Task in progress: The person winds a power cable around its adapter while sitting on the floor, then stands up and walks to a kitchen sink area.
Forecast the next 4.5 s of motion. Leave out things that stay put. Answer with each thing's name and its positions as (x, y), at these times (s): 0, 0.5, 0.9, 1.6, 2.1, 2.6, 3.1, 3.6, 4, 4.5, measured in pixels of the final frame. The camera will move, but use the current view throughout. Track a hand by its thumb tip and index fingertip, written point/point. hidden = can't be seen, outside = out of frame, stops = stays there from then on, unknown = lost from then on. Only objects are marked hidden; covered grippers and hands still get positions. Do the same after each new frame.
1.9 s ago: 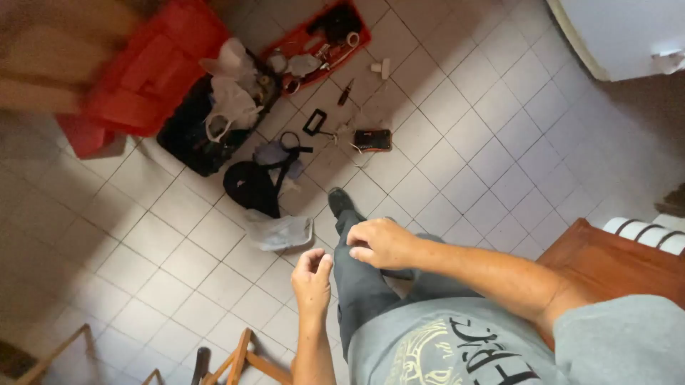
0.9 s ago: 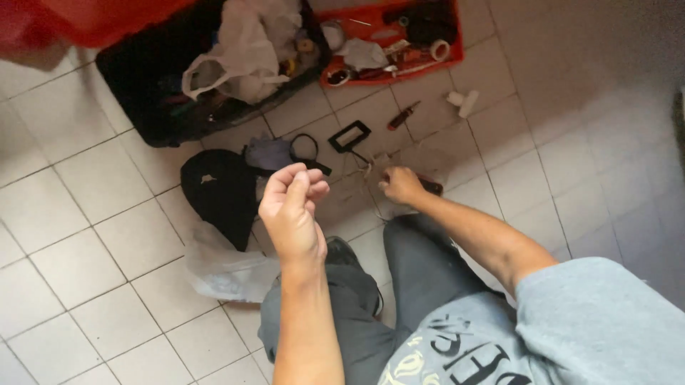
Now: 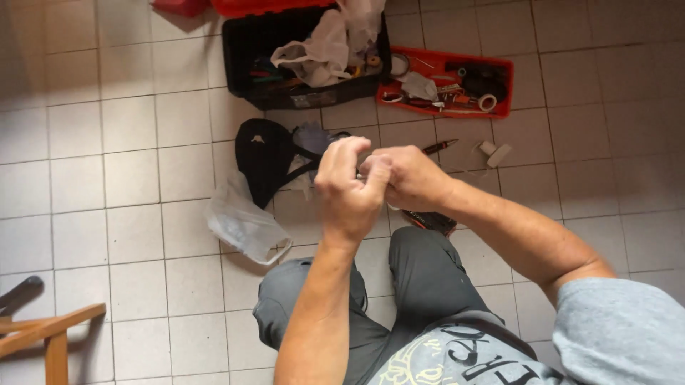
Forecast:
white power cable with adapter and small black lamp: (369, 180) (422, 237) (352, 216) (400, 233) (328, 193) (390, 214) (400, 224) (328, 200) (340, 185) (390, 210)
left hand: (385, 154)/(369, 144) (408, 217)/(414, 244) (293, 213)/(316, 232) (394, 225)/(393, 257) (276, 212)/(302, 223) (392, 212)/(401, 237) (386, 226)/(390, 252) (315, 208)/(330, 171) (319, 192)/(338, 155) (411, 223)/(398, 171)
right hand: (365, 180)/(374, 181) (434, 213)/(416, 205) (386, 254)/(399, 245) (390, 226)/(412, 206) (396, 217)/(395, 214) (397, 225)/(405, 217) (401, 204)/(403, 199) (394, 233)/(405, 233) (428, 212)/(435, 216) (414, 255)/(420, 251)

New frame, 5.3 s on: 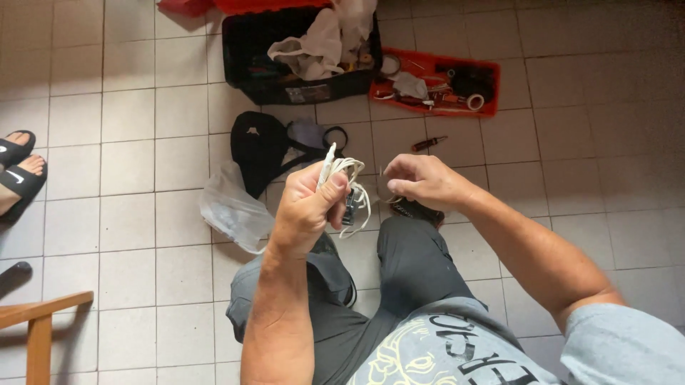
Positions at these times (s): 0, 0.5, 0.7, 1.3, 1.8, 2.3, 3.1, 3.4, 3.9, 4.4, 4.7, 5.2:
white power cable with adapter and small black lamp: (345, 187) (319, 169) (306, 165) (380, 177) (363, 190) (327, 164) (388, 194) (344, 176) (332, 166) (375, 193) (412, 205) (397, 195)
left hand: (343, 173)/(351, 195) (297, 158)/(316, 174) (274, 152)/(293, 156) (377, 159)/(387, 182) (361, 185)/(367, 186) (318, 162)/(330, 146) (388, 189)/(396, 203) (330, 174)/(351, 160) (324, 170)/(328, 135) (390, 196)/(365, 138) (434, 238)/(411, 169) (403, 217)/(384, 180)
right hand: (391, 187)/(388, 179) (356, 203)/(352, 199) (386, 184)/(383, 185) (377, 175)/(387, 165) (377, 195)/(384, 187) (392, 194)/(387, 193) (401, 159)/(392, 175) (370, 201)/(376, 197) (378, 224)/(376, 199) (418, 242)/(408, 266) (441, 192)/(431, 247) (419, 224)/(422, 192)

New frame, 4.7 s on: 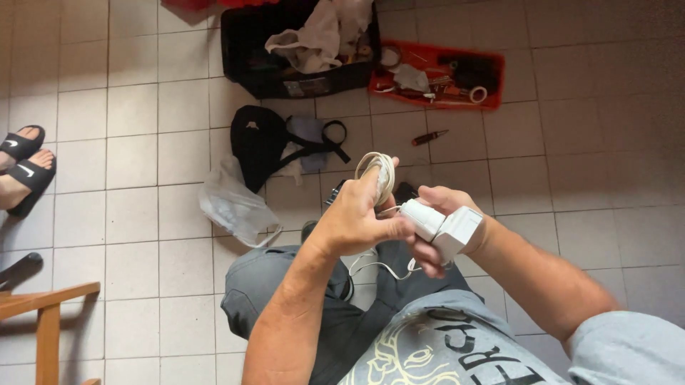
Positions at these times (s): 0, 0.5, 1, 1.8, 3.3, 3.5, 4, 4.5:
white power cable with adapter and small black lamp: (396, 198) (385, 188) (398, 180) (360, 157) (300, 135) (322, 137) (375, 183) (346, 183)
left hand: (415, 231)/(397, 162) (389, 210)/(373, 174) (397, 209)/(388, 213) (362, 178)/(365, 178) (293, 150)/(307, 107) (349, 165)/(344, 114) (399, 207)/(380, 212) (363, 186)/(338, 224)
right hand: (427, 185)/(415, 240) (405, 218)/(411, 186) (421, 154)/(425, 161) (369, 150)/(367, 148) (397, 179)/(390, 177) (380, 187)/(372, 186) (388, 191)/(388, 177) (417, 181)/(403, 162)

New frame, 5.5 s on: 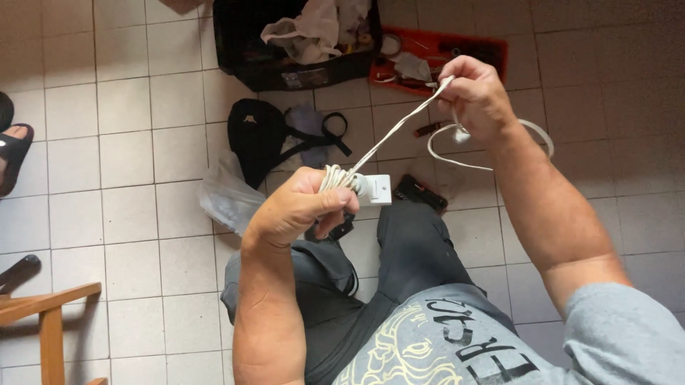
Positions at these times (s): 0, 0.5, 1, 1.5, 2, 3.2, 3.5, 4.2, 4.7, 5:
white power cable with adapter and small black lamp: (348, 184) (322, 149) (307, 141) (361, 161) (371, 182) (374, 196) (329, 164) (375, 176) (351, 168) (301, 154)
left hand: (351, 196)/(353, 213) (315, 156)/(335, 130) (316, 144)/(317, 110) (408, 190)/(394, 184) (360, 173)/(386, 197) (370, 187)/(389, 216) (303, 143)/(339, 148) (395, 162)/(409, 185) (325, 160)/(363, 167) (266, 144)/(298, 128)
right hand: (441, 87)/(443, 81) (375, 182)/(378, 179) (400, 207)/(402, 208) (402, 199)/(405, 197) (411, 136)/(413, 131) (398, 175)/(381, 182) (416, 177)/(412, 187) (387, 201)/(392, 186) (388, 142)/(395, 153) (387, 178)/(383, 179)

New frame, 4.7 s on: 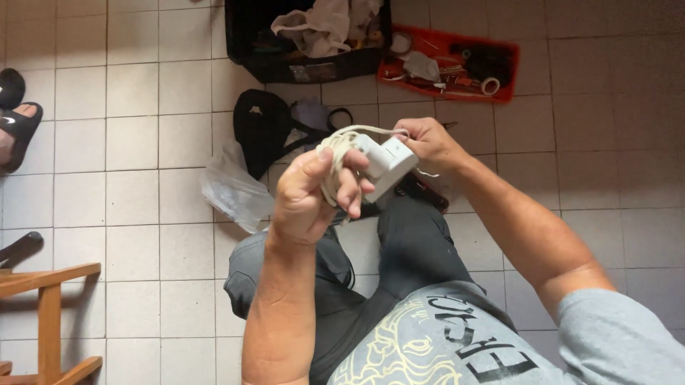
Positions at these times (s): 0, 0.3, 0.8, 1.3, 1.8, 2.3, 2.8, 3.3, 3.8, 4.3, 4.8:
white power cable with adapter and small black lamp: (353, 160) (303, 144) (343, 150) (395, 189) (368, 178) (362, 171) (358, 164) (382, 157) (380, 168) (356, 159) (368, 163)
left hand: (326, 150)/(364, 159) (268, 131)/(301, 117) (348, 142)/(362, 131) (404, 171)/(416, 199) (347, 158)/(377, 170) (348, 153)/(376, 156) (368, 151)/(369, 132) (403, 145)/(398, 138) (395, 151)/(385, 149) (374, 146)/(374, 136) (398, 161)/(381, 143)
right hand: (392, 138)/(398, 149) (388, 174)/(385, 175) (393, 235)/(385, 235) (407, 165)/(416, 153) (415, 157)/(411, 153) (374, 182)/(379, 184) (400, 234)/(375, 206) (402, 224)/(385, 189) (380, 212)/(407, 192) (370, 204)/(384, 151) (377, 175)/(385, 162)

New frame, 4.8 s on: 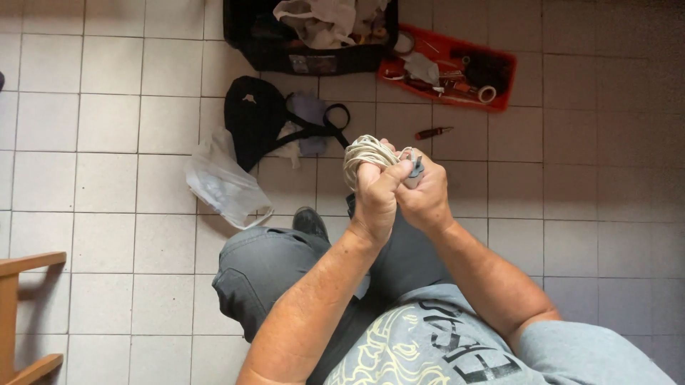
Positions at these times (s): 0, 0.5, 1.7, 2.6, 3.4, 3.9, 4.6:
white power cable with adapter and small black lamp: (372, 160) (390, 167) (394, 155) (399, 156) (420, 149) (423, 165) (412, 172)
left hand: (407, 161)/(387, 141) (428, 156)/(407, 149) (414, 152)/(416, 173) (423, 165)/(421, 173) (439, 188)/(443, 181) (427, 176)/(421, 131) (419, 160)/(410, 152)
right hand: (381, 174)/(390, 161) (395, 175)/(401, 167) (407, 163)/(410, 164) (402, 162)/(412, 155) (422, 152)/(430, 147) (430, 173)/(443, 158) (410, 181)/(419, 154)

